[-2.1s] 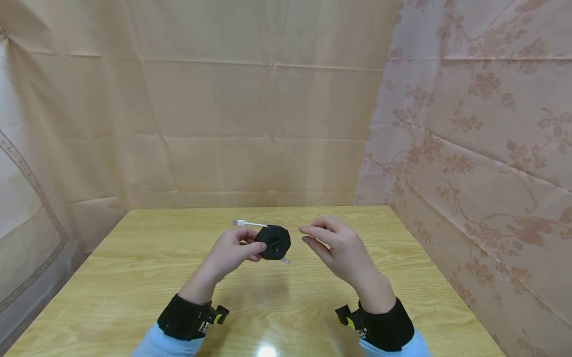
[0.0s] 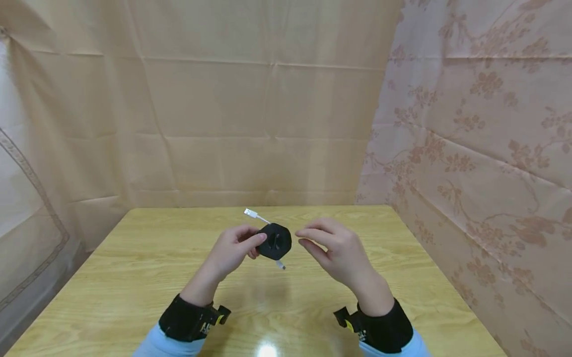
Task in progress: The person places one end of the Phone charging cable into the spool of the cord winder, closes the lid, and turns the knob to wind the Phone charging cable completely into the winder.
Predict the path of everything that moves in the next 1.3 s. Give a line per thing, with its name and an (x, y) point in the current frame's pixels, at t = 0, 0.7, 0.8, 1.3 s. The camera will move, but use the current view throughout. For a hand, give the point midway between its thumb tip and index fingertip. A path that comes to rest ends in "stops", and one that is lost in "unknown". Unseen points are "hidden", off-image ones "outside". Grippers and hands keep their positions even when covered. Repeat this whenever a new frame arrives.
black cord winder: (273, 241) (277, 258) (278, 253) (281, 243)
white phone charging cable: (268, 236) (275, 252) (276, 249) (278, 235)
left hand: (267, 238) (275, 252) (275, 251) (279, 247)
right hand: (298, 240) (282, 258) (284, 255) (290, 248)

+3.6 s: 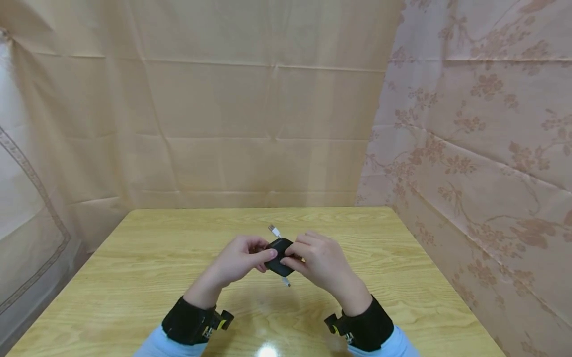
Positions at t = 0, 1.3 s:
black cord winder: (280, 257) (279, 241)
white phone charging cable: (280, 255) (278, 238)
left hand: (277, 253) (276, 238)
right hand: (286, 259) (288, 240)

